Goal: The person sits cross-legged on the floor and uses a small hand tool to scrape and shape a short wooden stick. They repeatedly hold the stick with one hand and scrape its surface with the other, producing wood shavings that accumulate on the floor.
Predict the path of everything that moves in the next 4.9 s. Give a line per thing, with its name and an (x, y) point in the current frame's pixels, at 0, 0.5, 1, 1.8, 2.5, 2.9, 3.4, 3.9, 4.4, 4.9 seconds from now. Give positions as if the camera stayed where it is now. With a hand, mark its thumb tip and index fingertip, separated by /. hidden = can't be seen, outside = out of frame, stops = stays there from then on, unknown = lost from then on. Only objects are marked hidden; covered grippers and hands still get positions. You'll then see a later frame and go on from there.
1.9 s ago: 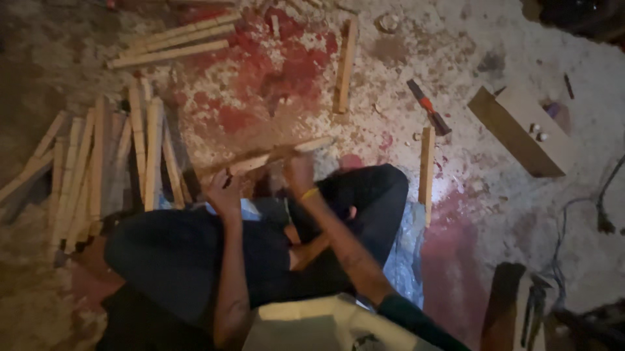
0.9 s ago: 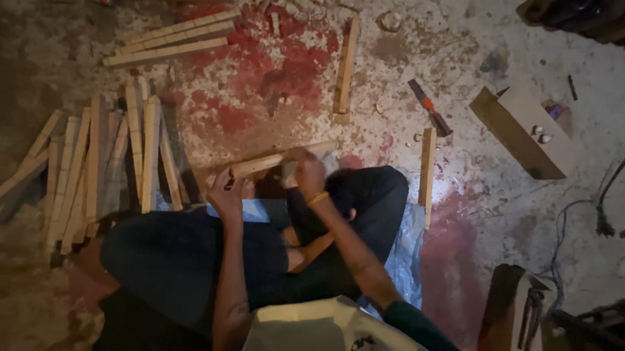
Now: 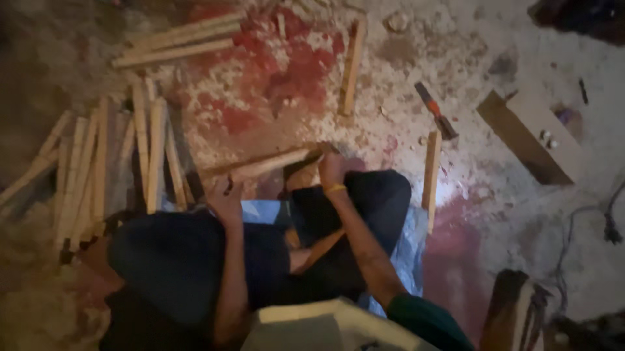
short wooden stick: (281, 160) (281, 162) (291, 164) (328, 147) (306, 144) (292, 145) (285, 146) (290, 149) (290, 147) (282, 146)
small brown sandpaper piece: (318, 150) (285, 159) (374, 144) (413, 154) (345, 129) (264, 147) (304, 144) (291, 148) (296, 165) (296, 159)
left hand: (238, 179)/(232, 180) (240, 172)/(236, 174) (226, 160)/(217, 144) (277, 144)/(279, 137) (275, 144)/(268, 135) (248, 145)/(245, 138) (242, 153)/(239, 147) (248, 155)/(243, 145) (243, 154)/(237, 148) (234, 151)/(229, 144)
right hand: (324, 151)/(321, 144) (291, 160)/(281, 150) (378, 143)/(369, 139) (419, 149)/(410, 147) (352, 133)/(345, 125) (275, 159)/(267, 146) (318, 145)/(310, 133) (303, 147)/(300, 137) (301, 165)/(304, 155) (303, 162)/(303, 156)

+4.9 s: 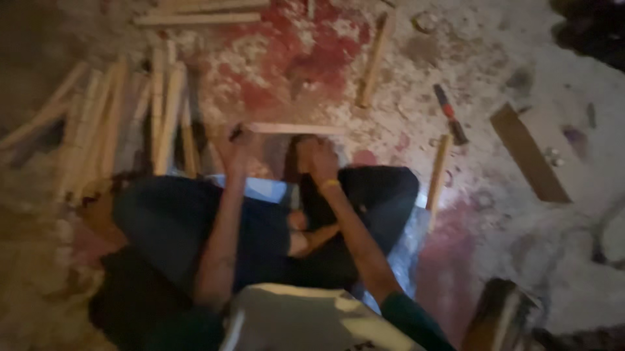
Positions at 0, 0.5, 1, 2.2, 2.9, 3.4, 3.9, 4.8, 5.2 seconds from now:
short wooden stick: (297, 129) (296, 128) (296, 131) (297, 135) (310, 138) (315, 132) (314, 132) (303, 135) (304, 137)
small brown sandpaper piece: (307, 144) (368, 71) (331, 123) (333, 154) (320, 137) (294, 133) (295, 135) (310, 160) hidden
left hand: (248, 127)/(244, 120) (239, 128)/(235, 120) (245, 134)/(240, 125) (249, 146)/(240, 137) (265, 150)/(261, 141) (273, 142)/(272, 132) (270, 138)/(271, 133) (266, 148)/(258, 135) (263, 153)/(257, 142)
right hand: (314, 148)/(315, 142) (357, 72)/(406, 44) (333, 123)/(332, 117) (334, 161)/(337, 148) (332, 140)/(333, 140) (293, 129)/(298, 125) (293, 131)/(296, 127) (308, 158)/(308, 159) (271, 257)/(269, 261)

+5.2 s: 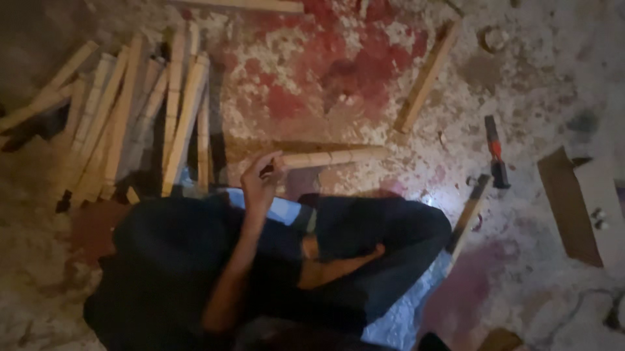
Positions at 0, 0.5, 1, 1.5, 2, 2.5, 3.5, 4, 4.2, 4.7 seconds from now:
small brown sandpaper piece: hidden hidden hidden (336, 182) (343, 171) (384, 150) (337, 150) (297, 152) (313, 151) (350, 148)
left hand: (283, 168)/(278, 154) (287, 167)/(281, 153) (286, 161)/(284, 147) (290, 156)/(282, 141) (283, 153)/(282, 141) (279, 152)/(278, 140) stops
right hand: (277, 295)/(275, 298) (272, 312)/(267, 311) (267, 320)/(262, 313) (328, 184)/(331, 170) (338, 175)/(340, 160) (394, 179)/(385, 144) (338, 160)/(332, 143) (299, 168)/(294, 152) (298, 168)/(296, 151) (357, 155)/(355, 140)

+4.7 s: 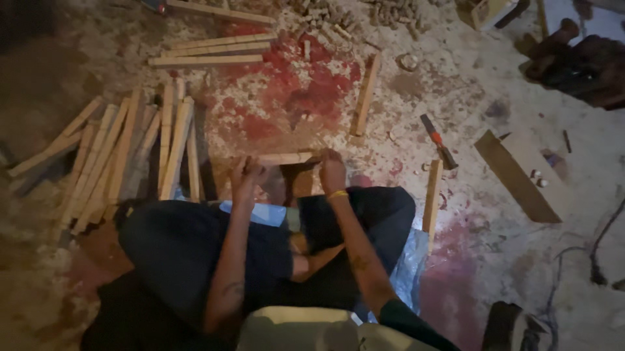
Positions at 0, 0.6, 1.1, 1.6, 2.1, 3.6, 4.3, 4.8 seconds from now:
small brown sandpaper piece: (318, 155) (288, 163) (285, 160) (335, 169) (264, 157) (313, 165) (384, 146) (339, 152)
left hand: (259, 160)/(255, 153) (253, 163)/(253, 157) (255, 160)/(253, 154) (263, 156)/(259, 148) (256, 155)/(252, 149) (248, 152)/(244, 156) (236, 156)/(236, 153) (249, 153)/(245, 148)
right hand: (325, 160)/(321, 148) (288, 175)/(284, 162) (285, 169)/(280, 157) (337, 175)/(329, 166) (272, 169)/(264, 154) (317, 174)/(316, 175) (379, 147)/(375, 139) (550, 68)/(555, 53)

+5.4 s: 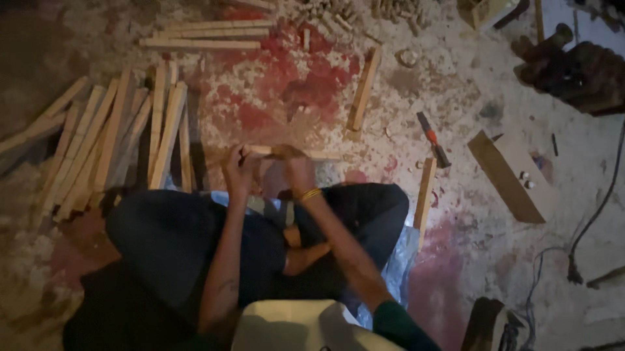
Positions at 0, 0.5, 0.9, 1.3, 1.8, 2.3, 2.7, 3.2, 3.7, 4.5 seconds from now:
short wooden stick: (293, 154) (293, 154) (288, 156) (289, 156) (288, 156) (278, 159) (279, 156) (278, 156) (276, 152) (279, 151)
small brown sandpaper piece: (280, 151) (304, 155) (311, 158) (256, 154) (294, 156) (302, 158) (265, 153) (312, 157) (226, 152) (233, 154)
left hand: (254, 152)/(248, 144) (247, 152)/(240, 143) (244, 151)/(238, 140) (240, 151)/(231, 144) (244, 155)/(239, 149) (229, 151)/(224, 144) (226, 148)/(225, 143) (224, 145)/(228, 142) (223, 148)/(227, 148) (223, 149)/(226, 137)
right hand: (284, 158)/(273, 145) (303, 161)/(301, 144) (316, 161)/(308, 148) (253, 171)/(248, 150) (296, 159)/(287, 154) (300, 163)/(298, 156) (266, 154)/(257, 152) (311, 156)/(307, 151) (223, 160)/(217, 150) (234, 165)/(227, 151)

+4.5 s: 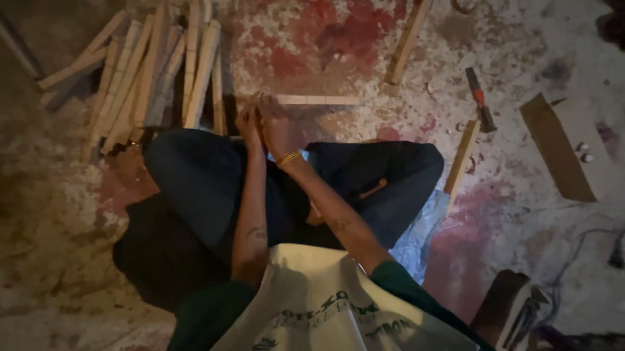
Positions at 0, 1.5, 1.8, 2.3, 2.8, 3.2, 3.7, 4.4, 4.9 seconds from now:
short wooden stick: (311, 99) (324, 95) (321, 97) (313, 101) (309, 105) (310, 106) (308, 107) (325, 109) (322, 113)
small brown sandpaper piece: (264, 99) (286, 95) (308, 97) (351, 100) (348, 104) (348, 104) (349, 104) (284, 108) (351, 108)
left hand: (254, 93)/(258, 82) (278, 96)/(279, 88) (277, 101)/(276, 93) (273, 96)/(268, 92) (268, 93)/(254, 82) (265, 94)/(261, 89) (264, 96)/(264, 97) (273, 99)/(273, 91) (279, 109)/(278, 102)
right hand: (264, 110)/(258, 95) (290, 104)/(283, 81) (303, 106)/(298, 84) (354, 98)/(349, 84) (350, 110)/(337, 91) (348, 109)/(341, 92) (347, 105)/(345, 85) (277, 123)/(277, 94) (355, 102)/(351, 90)

